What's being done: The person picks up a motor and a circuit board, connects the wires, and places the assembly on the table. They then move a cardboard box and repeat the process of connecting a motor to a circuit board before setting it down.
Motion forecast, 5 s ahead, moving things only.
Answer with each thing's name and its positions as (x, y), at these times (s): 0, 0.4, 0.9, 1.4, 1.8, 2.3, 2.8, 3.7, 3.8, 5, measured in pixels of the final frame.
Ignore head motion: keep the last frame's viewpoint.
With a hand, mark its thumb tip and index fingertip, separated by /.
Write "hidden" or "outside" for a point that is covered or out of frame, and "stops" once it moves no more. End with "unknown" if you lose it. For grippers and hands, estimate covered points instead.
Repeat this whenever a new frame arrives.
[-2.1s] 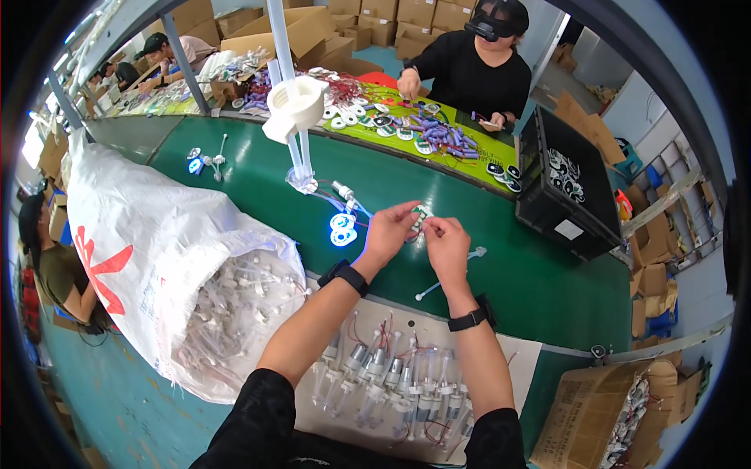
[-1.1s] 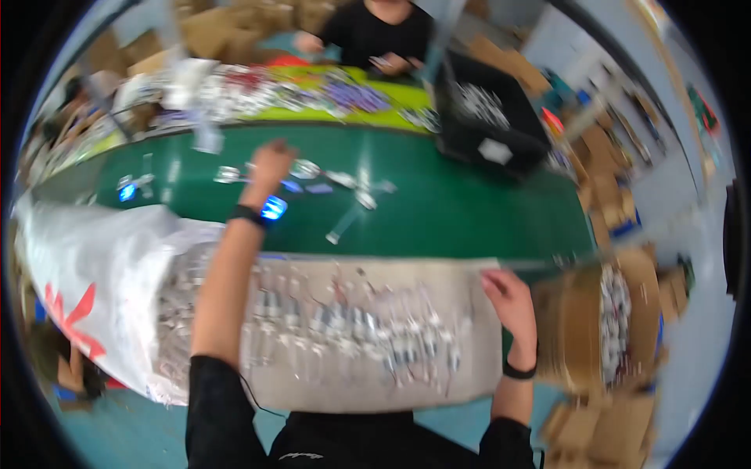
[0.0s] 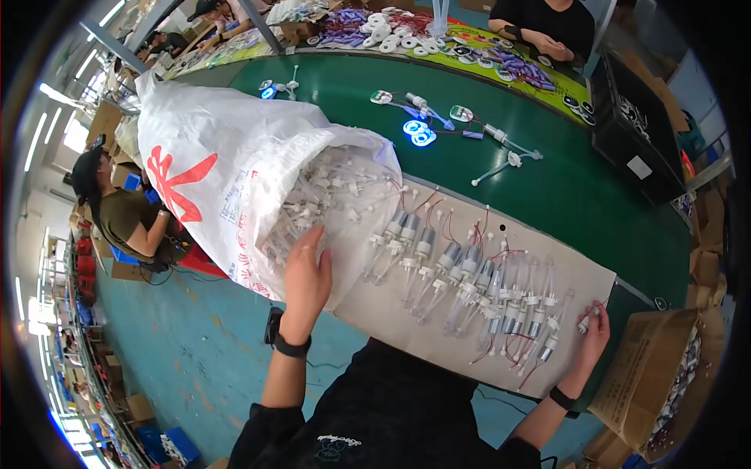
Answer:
silver and white motor with red wire: (588, 319) (584, 318) (603, 314) (573, 314) (558, 304) (556, 309) (571, 314) (565, 331) (562, 334) (620, 274)
clear tubing with white valve: hidden (348, 209) (391, 251) (534, 308) (526, 306) (525, 309) (539, 316) (534, 340) (531, 342) (602, 288)
left hand: (328, 252)/(323, 231) (353, 225)/(352, 204) (385, 248)/(395, 230) (520, 310)/(527, 301) (519, 307)/(524, 299) (520, 309)/(526, 301) (536, 318)/(542, 307) (530, 339)/(541, 329) (525, 339)/(537, 330) (341, 144)/(470, 128)
right hand: (594, 312)/(595, 302) (590, 311)/(593, 301) (611, 321)/(613, 297) (583, 324)/(589, 296) (572, 309)/(568, 286) (563, 320)/(567, 294) (578, 329)/(583, 300) (574, 338)/(581, 308) (570, 341)/(577, 311) (624, 268)/(627, 255)

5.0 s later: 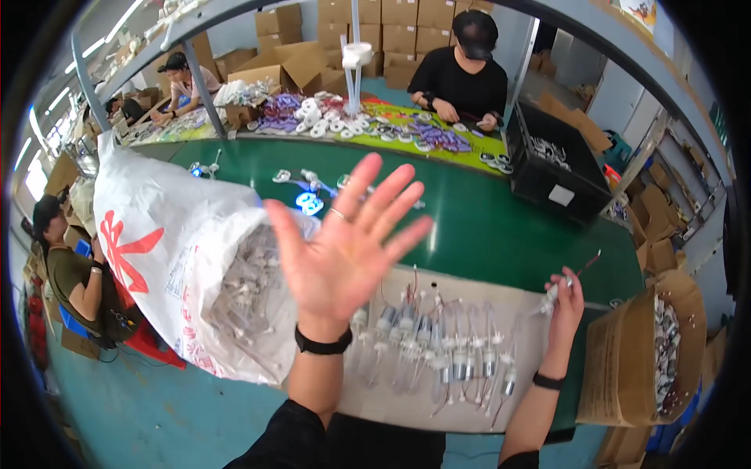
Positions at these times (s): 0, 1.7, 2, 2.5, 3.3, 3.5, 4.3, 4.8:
silver and white motor with red wire: (560, 287) (557, 296) (550, 289) (556, 249) (537, 235) (529, 234) (508, 237) hidden
clear tubing with white valve: (546, 307) (543, 313) (540, 319) (554, 272) (537, 257) (534, 263) hidden hidden
left hand: (263, 206)/(370, 181) (380, 200)/(390, 193) (394, 206)/(404, 202) (461, 194)/(454, 190) (481, 211)/(483, 192) (487, 216)/(487, 193) (485, 212)/(487, 215) (490, 214)/(486, 212)
right hand: (562, 280)/(562, 269) (565, 290)/(560, 279) (552, 280)/(550, 274) (563, 216)/(555, 227) (537, 206)/(531, 202) (523, 207)/(519, 204) (499, 216)/(498, 214) (495, 219)/(495, 216)

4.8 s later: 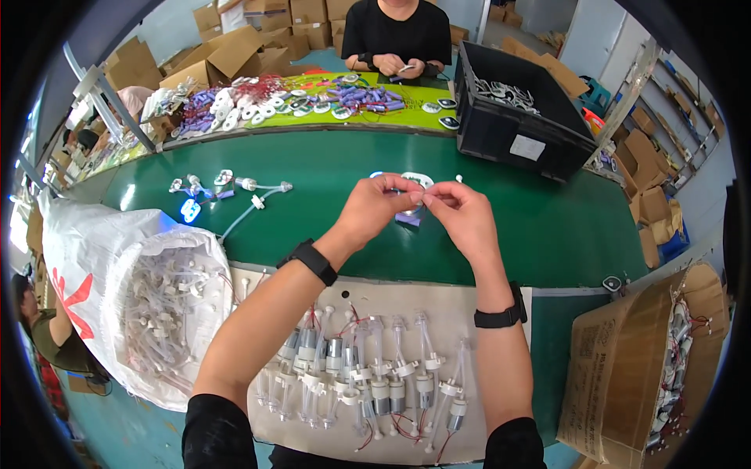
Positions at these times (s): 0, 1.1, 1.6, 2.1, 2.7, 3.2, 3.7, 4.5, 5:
clear tubing with white valve: hidden hidden hidden hidden (449, 250) (444, 248) (439, 249) (429, 247) (388, 195)
white and green circuit board with battery: (415, 186) (416, 189) (421, 189) (423, 186) (427, 190) (422, 188) (422, 186) (414, 188) (317, 161)
left hand: (418, 193)/(416, 190) (409, 190)/(410, 170) (414, 190)/(416, 171) (415, 188)/(417, 170) (419, 190)/(422, 171) (416, 189)/(422, 170) (416, 187)/(421, 168) (407, 186)/(413, 168) (312, 162)/(314, 148)
right hand: (428, 198)/(429, 194) (435, 194)/(434, 188) (435, 195)/(435, 188) (438, 195)/(437, 188) (440, 197)/(437, 191) (435, 196)/(434, 189) (435, 195)/(432, 189) (433, 197)/(432, 186) (496, 186)/(494, 176)

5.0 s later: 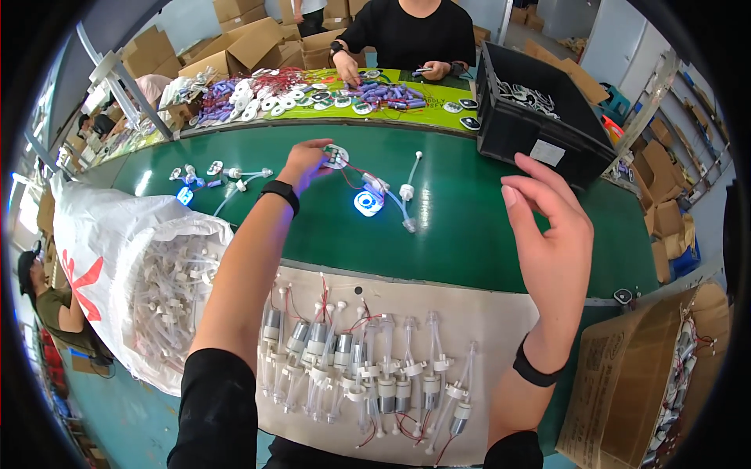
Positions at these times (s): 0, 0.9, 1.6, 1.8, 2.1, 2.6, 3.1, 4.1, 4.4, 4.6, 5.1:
silver and white motor with red wire: (375, 184) (262, 194) stops
clear tubing with white valve: (406, 193) (280, 204) stops
white and green circuit board with battery: (336, 156) (238, 184) stops
left hand: (330, 157)/(333, 143) (242, 281)/(243, 259) (253, 291)/(258, 274) (251, 292)/(256, 274) (245, 288)/(247, 269) (236, 281)/(235, 262) (239, 281)/(238, 263) (241, 282)/(241, 263) (240, 284)/(241, 267) (235, 277)/(234, 261) (219, 263)/(223, 249)
right hand: (517, 191)/(515, 181) (535, 318)/(542, 343) (532, 338)/(540, 358) (532, 344)/(539, 364) (530, 344)/(536, 363) (541, 329)/(536, 360) (553, 329)/(539, 355) (538, 332)/(527, 356) (532, 335)/(524, 360) (540, 326)/(528, 351) (543, 321)/(532, 323)

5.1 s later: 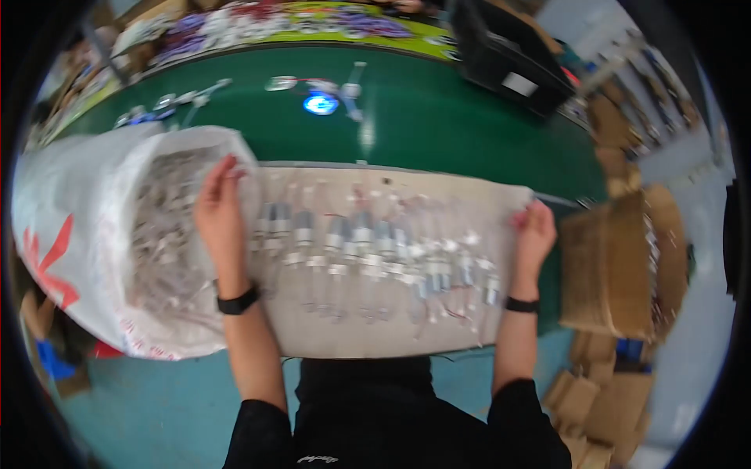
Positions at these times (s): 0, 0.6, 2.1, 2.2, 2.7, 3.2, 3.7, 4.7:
handful of silver and white motors: hidden hidden hidden (636, 212) (646, 211) (646, 213) (675, 212) (537, 222)
right hand: (540, 204)/(530, 207) (701, 254)/(697, 269) (639, 226)/(639, 219) (628, 221)/(631, 213) (638, 223)/(639, 213) (627, 213)/(634, 206) (657, 205)/(658, 202) (536, 231)/(538, 223)

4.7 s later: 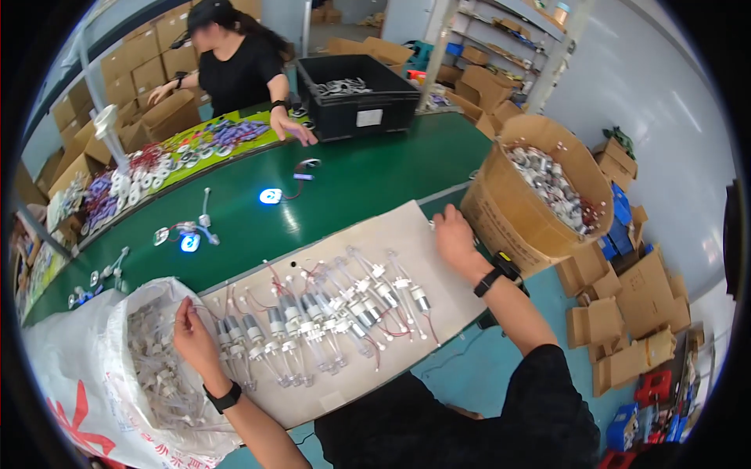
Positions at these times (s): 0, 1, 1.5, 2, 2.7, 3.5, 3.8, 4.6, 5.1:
handful of silver and white motors: (435, 224) (391, 178) (405, 189) (415, 191) (426, 194) (445, 218) (450, 225) stops
open cardboard box of circuit boards: (173, 114) (173, 114) (173, 114) (173, 114) (173, 114) (252, 145) (252, 141) (243, 160) (223, 154)
left hand: (190, 307)/(187, 297) (201, 305)/(199, 295) (202, 308)/(199, 298) (203, 308)/(202, 300) (180, 286)/(173, 273) (179, 193)/(176, 200) (188, 204)/(181, 196) (177, 222)/(172, 216) (135, 183)/(139, 196)
right hand: (445, 229)/(443, 222) (400, 188)/(389, 173) (414, 200)/(408, 177) unknown

